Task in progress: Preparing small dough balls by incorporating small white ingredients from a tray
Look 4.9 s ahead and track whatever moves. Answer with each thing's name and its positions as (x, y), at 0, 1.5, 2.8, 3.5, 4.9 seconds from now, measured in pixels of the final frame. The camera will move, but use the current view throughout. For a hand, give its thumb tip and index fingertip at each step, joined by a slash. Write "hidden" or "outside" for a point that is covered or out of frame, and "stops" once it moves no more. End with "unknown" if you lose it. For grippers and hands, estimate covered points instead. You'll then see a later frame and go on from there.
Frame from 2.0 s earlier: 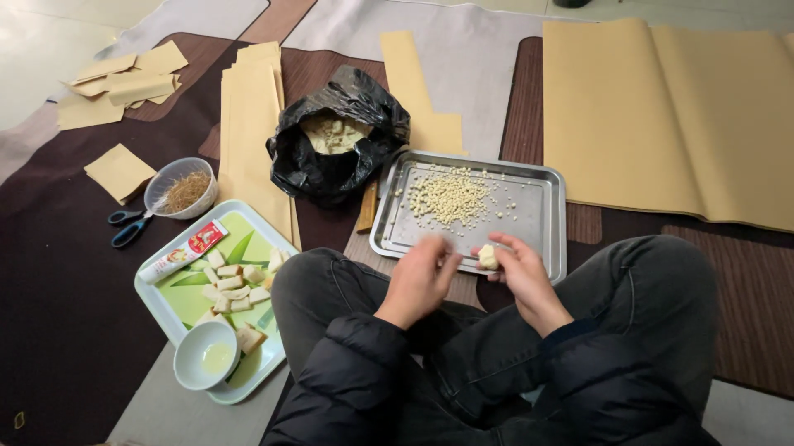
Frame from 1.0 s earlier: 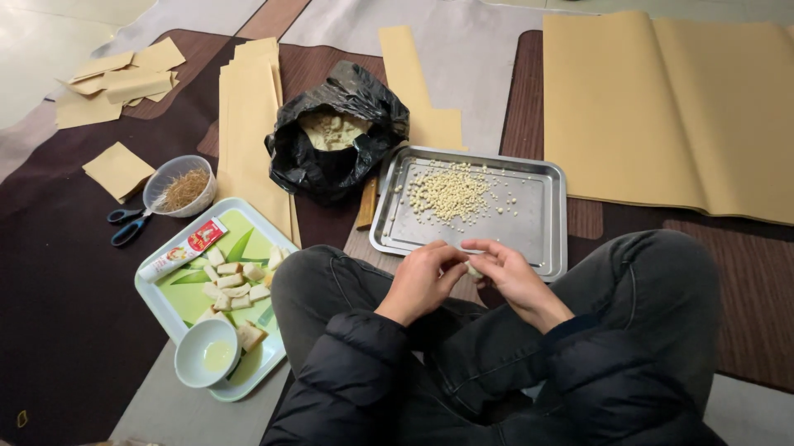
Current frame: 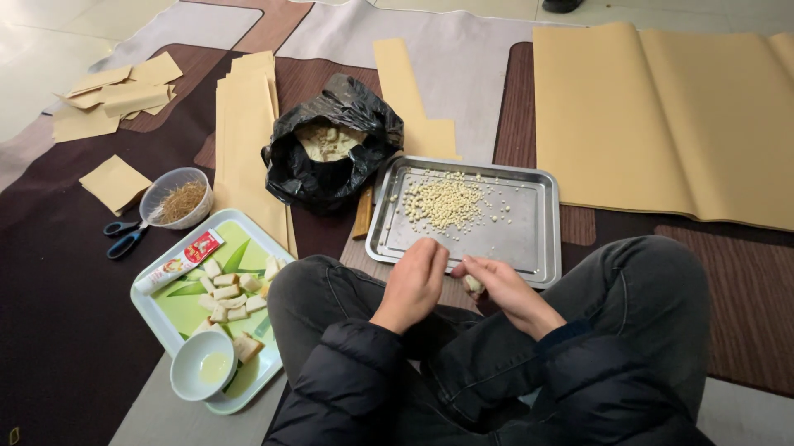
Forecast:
left hand: (445, 253)/(438, 266) (455, 270)/(439, 280) (456, 271)/(450, 273) (452, 253)/(438, 268) (452, 261)/(443, 266)
right hand: (467, 259)/(457, 275) (458, 270)/(466, 286) (465, 272)/(454, 256) (467, 255)/(456, 271) (463, 262)/(466, 279)

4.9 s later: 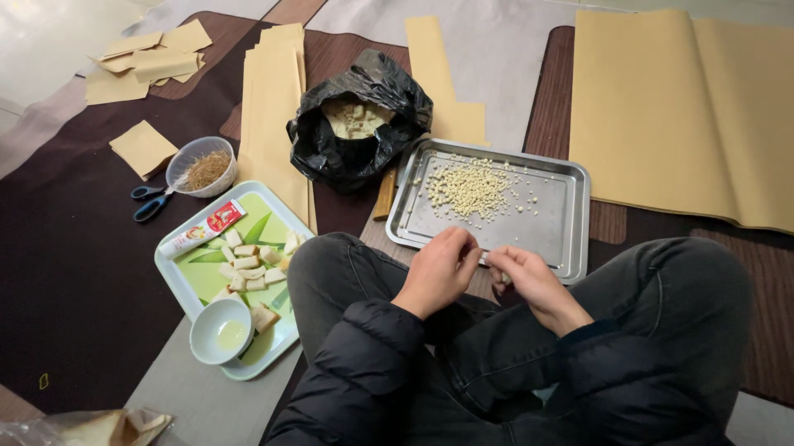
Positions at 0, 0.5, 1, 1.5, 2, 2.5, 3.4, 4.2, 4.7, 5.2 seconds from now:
small pale dough lump: (501, 273) (505, 261) (509, 251) (484, 259) (484, 259) (497, 269) (495, 272) (500, 269) (550, 167) (521, 170)
left hand: (480, 251)/(469, 255) (470, 268)/(457, 276) (464, 244)/(464, 225) (477, 261)/(476, 258) (472, 248)/(470, 249) (466, 233)/(456, 252) (478, 258)/(477, 256) (473, 243)/(462, 250) (466, 159)/(450, 179) (462, 174)/(466, 155)
right hand: (489, 252)/(491, 270) (476, 289)/(488, 307) (496, 255)/(504, 218) (488, 249)/(476, 250) (483, 251)/(481, 263) (492, 248)/(477, 258) (483, 256)/(481, 263) (487, 250)/(487, 258) (527, 169)/(528, 177) (510, 178)/(505, 153)

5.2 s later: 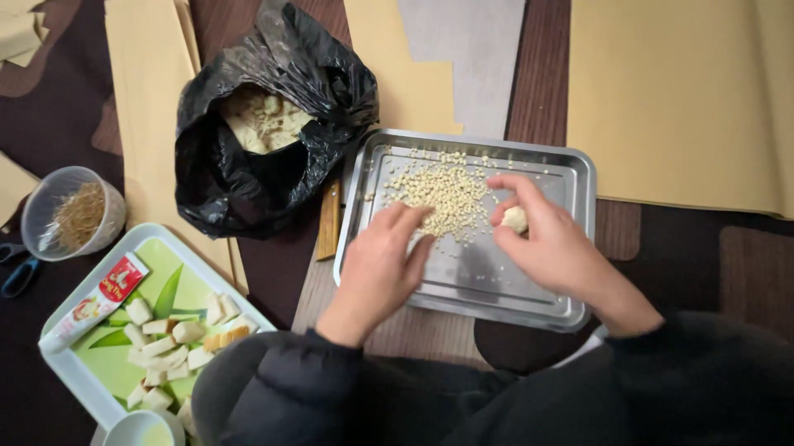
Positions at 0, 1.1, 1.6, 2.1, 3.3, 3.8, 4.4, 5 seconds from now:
small pale dough lump: (514, 219) (475, 249) (481, 266) (486, 268) (504, 237) (468, 249) (466, 245) (470, 252)
left hand: (430, 245)/(434, 213) (423, 218)/(427, 222) (462, 249)/(467, 255) (447, 241)/(449, 241) (448, 234)/(433, 260) (461, 247)/(464, 236) (447, 233)/(442, 241) (436, 224)/(428, 248)
right hand: (499, 234)/(490, 187) (476, 244)/(460, 250) (469, 245)/(457, 260) (471, 245)/(464, 265) (490, 245)/(498, 203) (474, 249)/(457, 216) (466, 251)/(447, 233) (472, 237)/(449, 242)

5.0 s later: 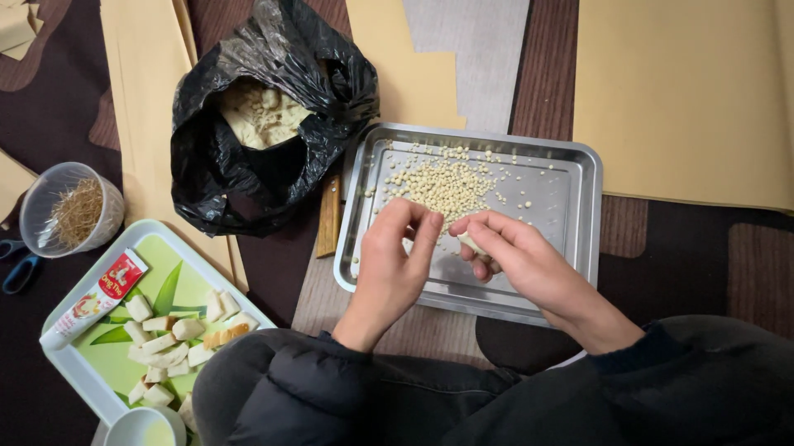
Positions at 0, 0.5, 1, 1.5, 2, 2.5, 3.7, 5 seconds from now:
left hand: (438, 213)/(430, 237) (450, 221)/(442, 211) (466, 243)/(470, 243) (452, 229)/(454, 234) (462, 236)/(464, 236) (413, 201)/(418, 205) (460, 229)/(463, 229) (471, 243)/(472, 238)
right hand: (475, 227)/(452, 232) (478, 228)/(458, 226) (479, 234)/(457, 220) (469, 237)/(455, 246) (473, 231)/(459, 250) (473, 236)/(463, 250) (473, 234)/(470, 246) (480, 231)/(466, 201)

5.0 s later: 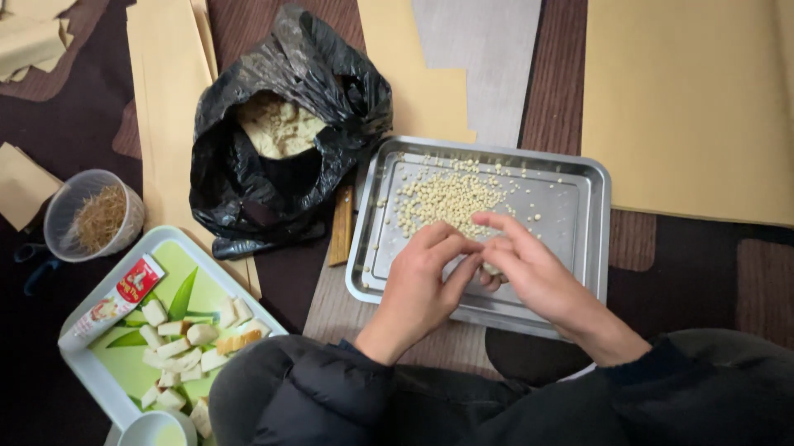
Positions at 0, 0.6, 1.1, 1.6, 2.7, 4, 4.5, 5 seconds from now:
small pale dough lump: (493, 264) (493, 257) (509, 248) (496, 262) (494, 263) (491, 265) (489, 264) (488, 274)
small white bread piece: hidden hidden hidden hidden (156, 433) (160, 425) (117, 421) hidden
left hand: (479, 260)/(480, 254) (451, 237)/(437, 254) (447, 250)/(444, 229) (222, 265)/(219, 251) (149, 441)/(143, 432) (151, 430)/(150, 419) (106, 443)/(110, 426) outside
right hand: (487, 249)/(473, 219) (491, 243)/(465, 250) (492, 234)/(479, 239) (486, 246)/(473, 257) (483, 249)/(473, 255) (480, 250)/(470, 257) (479, 250)/(469, 257) (479, 263)/(466, 267)

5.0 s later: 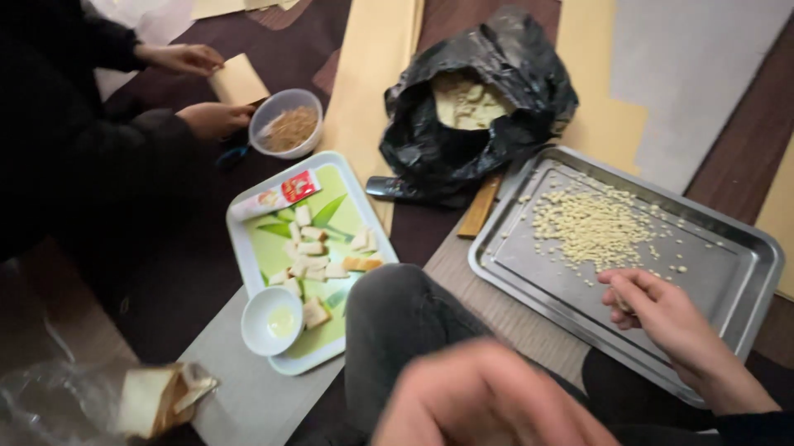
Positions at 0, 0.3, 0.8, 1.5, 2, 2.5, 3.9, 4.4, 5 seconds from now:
small pale dough lump: (623, 299) (627, 298) (628, 299) (629, 296) (655, 291) hidden hidden hidden hidden
black remote control: (404, 191) (404, 191) (421, 197) (479, 196) (557, 211) (557, 213) (549, 209) (536, 227) (500, 239)
left hand: (534, 414)/(526, 405) (639, 429)/(657, 439) (396, 206)/(391, 194) (456, 238)/(452, 203) (565, 222)/(558, 210) (549, 215)/(561, 209) (547, 212)/(554, 205) (534, 260)/(510, 233) (495, 273)/(478, 251)
right hand: (619, 283)/(599, 284) (625, 281)/(601, 282) (625, 280)/(600, 279) (629, 275)/(610, 272) (653, 267)/(632, 268) (650, 268)/(623, 271) (651, 267)/(623, 272) (657, 264)/(634, 263) (652, 265)/(630, 267)

